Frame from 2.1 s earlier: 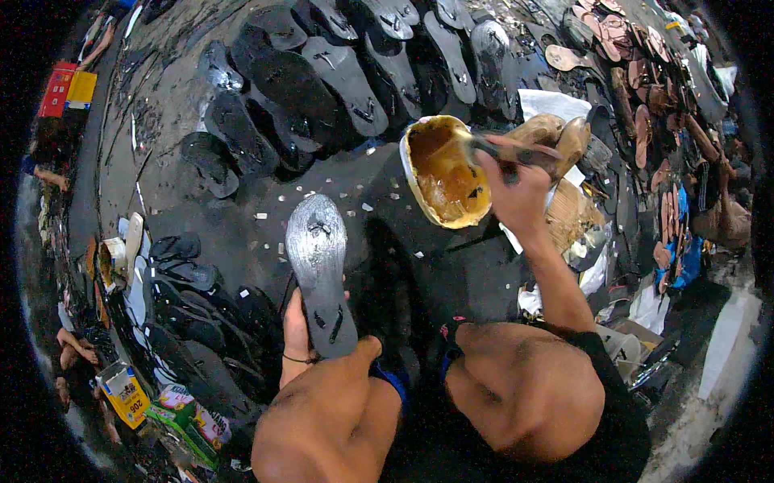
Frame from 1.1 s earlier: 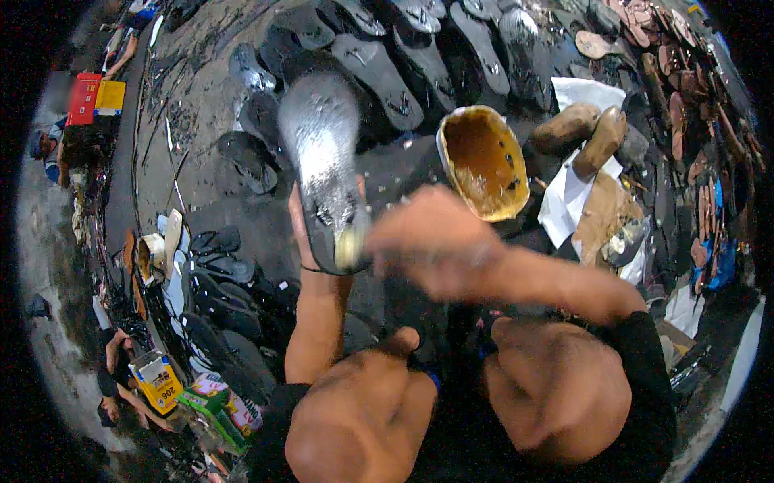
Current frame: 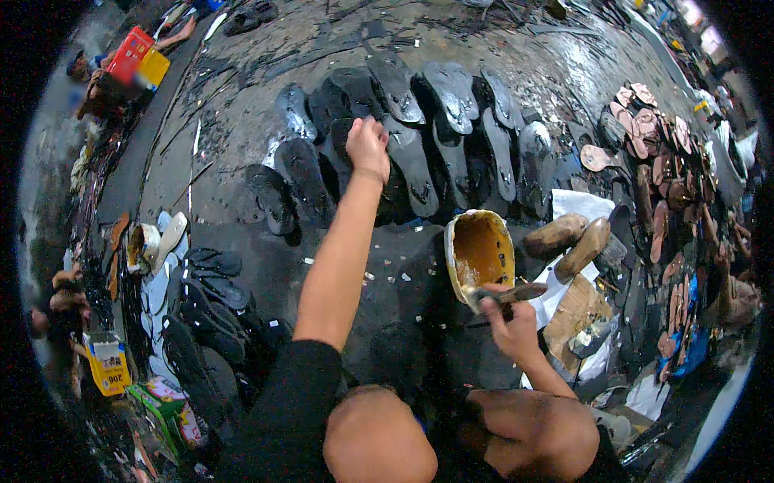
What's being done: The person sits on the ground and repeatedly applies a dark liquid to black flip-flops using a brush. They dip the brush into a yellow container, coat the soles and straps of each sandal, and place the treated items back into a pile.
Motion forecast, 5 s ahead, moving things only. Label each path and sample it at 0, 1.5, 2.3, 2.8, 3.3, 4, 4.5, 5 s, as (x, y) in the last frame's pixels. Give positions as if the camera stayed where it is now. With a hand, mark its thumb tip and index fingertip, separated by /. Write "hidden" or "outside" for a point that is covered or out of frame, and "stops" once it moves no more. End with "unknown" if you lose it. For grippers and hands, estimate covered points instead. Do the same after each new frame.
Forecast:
wooden-handled brush: (505, 296) (497, 269) (472, 182) (482, 247) (484, 276) (409, 300) (393, 362) (505, 266)
black flip-flop: (358, 99) (390, 97) stops
black flip-flop: hidden (389, 287) (363, 286) (344, 324) (357, 254) (395, 231) (344, 221) (268, 134)
left hand: (372, 115)/(378, 108) (372, 261)/(391, 255) (337, 262)/(371, 244) (311, 319)/(332, 315) (333, 259)/(364, 259) (353, 239)/(386, 241) (319, 211)/(342, 206) (259, 175)/(270, 173)
right hand: (486, 304)/(487, 292) (472, 285)/(477, 261) (454, 193)/(458, 181) (481, 247)/(486, 236) (463, 301)/(460, 282) (400, 329)/(380, 314) (399, 350)/(373, 338) (484, 282)/(490, 269)

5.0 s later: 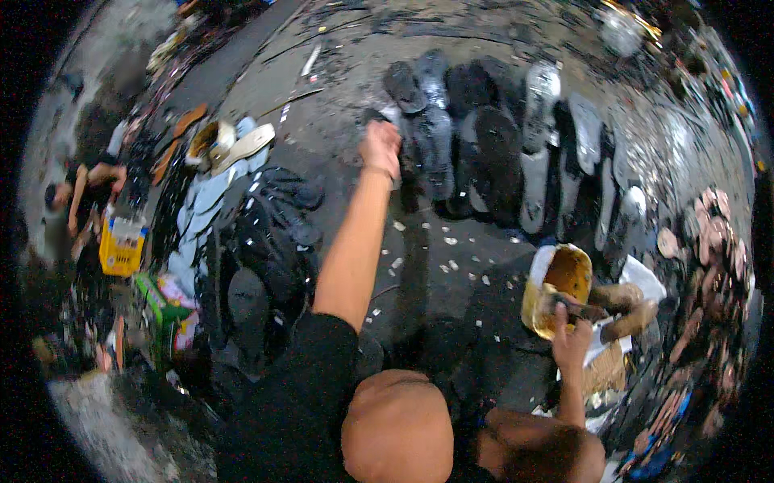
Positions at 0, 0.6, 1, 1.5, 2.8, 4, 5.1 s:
wooden-handled brush: (573, 307) (581, 348) (545, 366) (511, 305) (556, 360) (487, 381) (587, 314)
black flip-flop: hidden (203, 253) (440, 302) (472, 284) (415, 296) (521, 249) (560, 181)
left hand: (379, 121)/(391, 124) (210, 278)/(202, 269) (451, 318)/(450, 286) (450, 250)/(470, 242) (389, 287)/(411, 295) (492, 233)/(521, 239) (508, 225)/(508, 219)
right hand: (551, 313)/(559, 304) (578, 339)/(589, 335) (539, 366)/(545, 365) (515, 280)/(520, 260) (556, 351)/(563, 349) (489, 358)/(489, 345) (576, 311)/(581, 305)

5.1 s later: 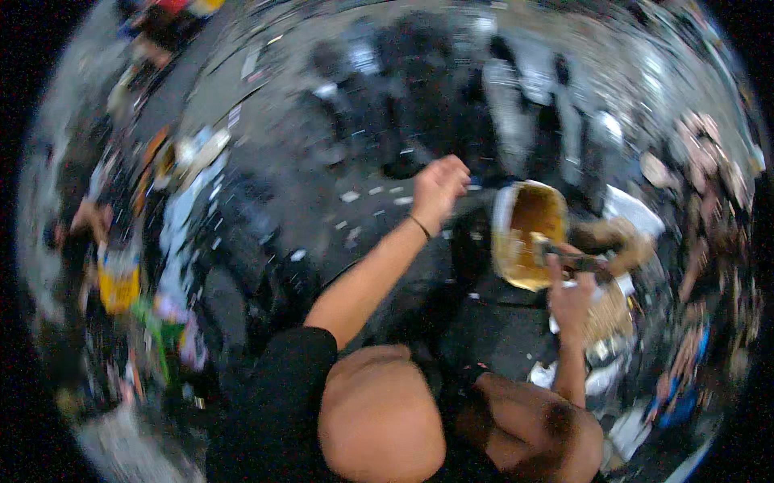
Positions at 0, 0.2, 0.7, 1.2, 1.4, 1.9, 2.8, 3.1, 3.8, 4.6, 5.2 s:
wooden-handled brush: (568, 257) (568, 229) (589, 279) (541, 276) (474, 217) (451, 289) (556, 275) (584, 269) (451, 304) (547, 122) (559, 278)
black flip-flop: (227, 315) (227, 315) (282, 305) (430, 253) (427, 248) (425, 240) (359, 256) (391, 212) (399, 166) (423, 185) (519, 110)
left hand: (460, 175)/(461, 169) (365, 272)/(360, 263) (305, 321)/(286, 304) (441, 250)/(447, 226) (406, 214)/(433, 212) (381, 222)/(414, 207) (337, 260)/(368, 269) (372, 214)/(399, 219) (386, 174)/(419, 176) (400, 194)/(428, 198) (500, 109)/(513, 107)
right hand: (554, 255)/(560, 248) (559, 234)/(566, 229) (558, 286)/(571, 283) (522, 278)/(524, 263) (456, 256)/(458, 234) (446, 258)/(449, 236) (548, 287)/(560, 279) (574, 280)/(559, 270) (441, 296)/(433, 279) (520, 145)/(525, 133) (534, 277)/(540, 263)

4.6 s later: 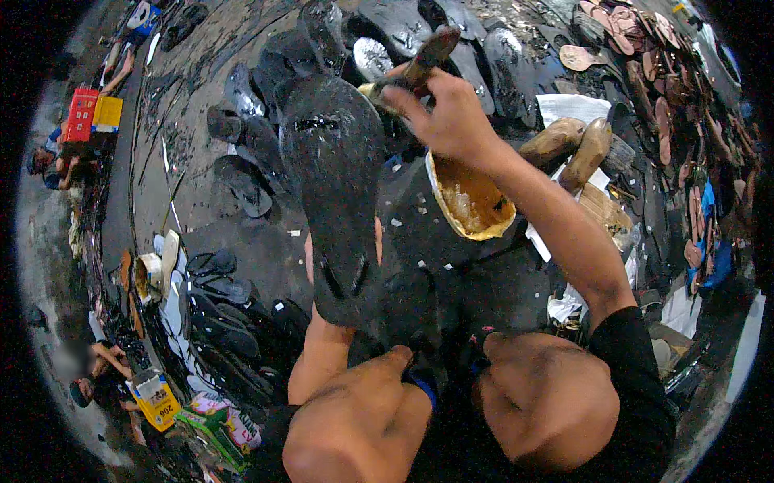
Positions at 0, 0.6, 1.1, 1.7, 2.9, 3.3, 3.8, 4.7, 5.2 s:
wooden-handled brush: (409, 72) (512, 212) (521, 193) (506, 179) (482, 189) (374, 126) (420, 84) (543, 217) (387, 279)
black flip-flop: (336, 193) (400, 72) (430, 12) stops
black flip-flop: hidden hidden hidden hidden (373, 250) (369, 235) (358, 242) (314, 254) (290, 182)
left hand: (322, 212)/(347, 202) (379, 83)/(392, 75) (387, 138)/(379, 126) (343, 305)/(325, 286) (361, 238)/(359, 218) (320, 217)/(355, 196) (314, 230)/(356, 199) (305, 267)/(328, 256) (285, 208)/(311, 191)
right hand: (393, 110)/(394, 96) (485, 224)/(485, 208) (507, 197)/(507, 185) (492, 210)/(505, 199) (458, 210)/(452, 193) (382, 162)/(363, 145) (396, 129)/(395, 110) (522, 235)/(520, 219) (373, 270)/(337, 253)

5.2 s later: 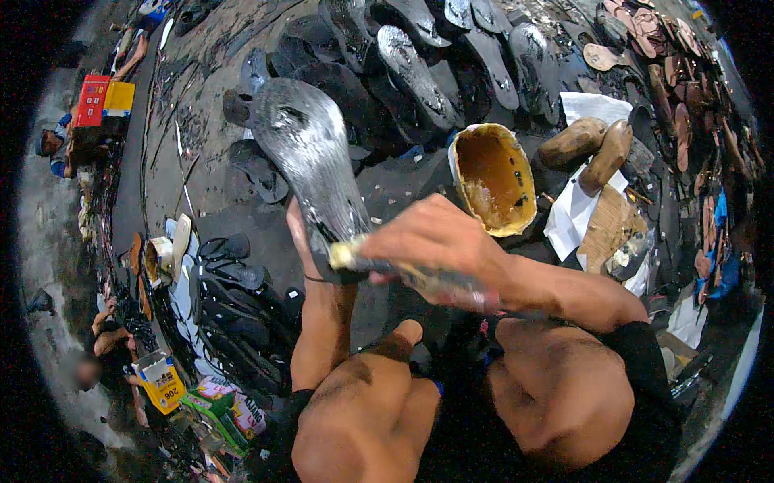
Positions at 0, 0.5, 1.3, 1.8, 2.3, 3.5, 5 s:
wooden-handled brush: (411, 274) (388, 242) (399, 303) (522, 193) (554, 151) (398, 235) (547, 228)
black flip-flop: (312, 169) (367, 150) (329, 182) (236, 198) stops
black flip-flop: hidden hidden hidden hidden (204, 292) (379, 219) (344, 262)
left hand: (305, 195)/(331, 178) (342, 180)/(365, 167) (309, 182)/(337, 170) (238, 199)/(239, 194) (199, 297)/(191, 301) (346, 205)/(364, 182) (324, 276)/(351, 269)
right hand: (396, 264)/(362, 246) (375, 249)/(345, 234) (399, 282)/(375, 280) (500, 205)/(502, 197) (533, 171)/(547, 161) (398, 228)/(375, 211) (540, 227)/(543, 215)

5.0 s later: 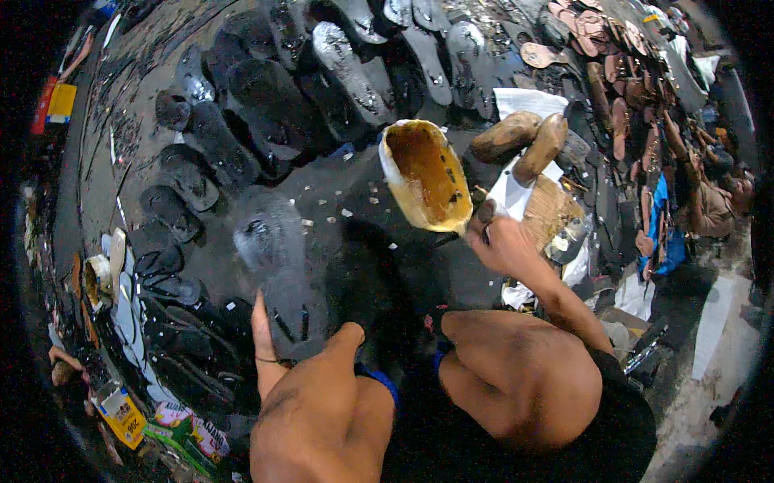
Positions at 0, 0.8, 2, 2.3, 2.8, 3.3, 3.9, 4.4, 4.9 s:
wooden-handled brush: (483, 220) (358, 190) (348, 317) (399, 227) (486, 160) (484, 230) (331, 111) (356, 90) (449, 153)
black flip-flop: (278, 268) (249, 175) (263, 182) (189, 165) (192, 159) stops
black flip-flop: hidden hidden hidden hidden (172, 323) (323, 271) (305, 248) (283, 238) (288, 265)
left hand: (260, 285)/(286, 275) (229, 189)/(256, 171) (237, 196)/(259, 176) (185, 192)/(193, 177) (161, 317)/(158, 316) (340, 261)/(316, 235) (260, 233)/(290, 207) (237, 234)/(265, 196) (272, 284)/(299, 270)
right hand: (475, 219)/(477, 207) (340, 251)/(308, 227) (360, 288)/(322, 291) (388, 250)/(381, 237) (479, 175)/(492, 165) (468, 249)/(470, 242) (320, 137)/(321, 126) (321, 114)/(321, 101) (430, 156)/(437, 146)

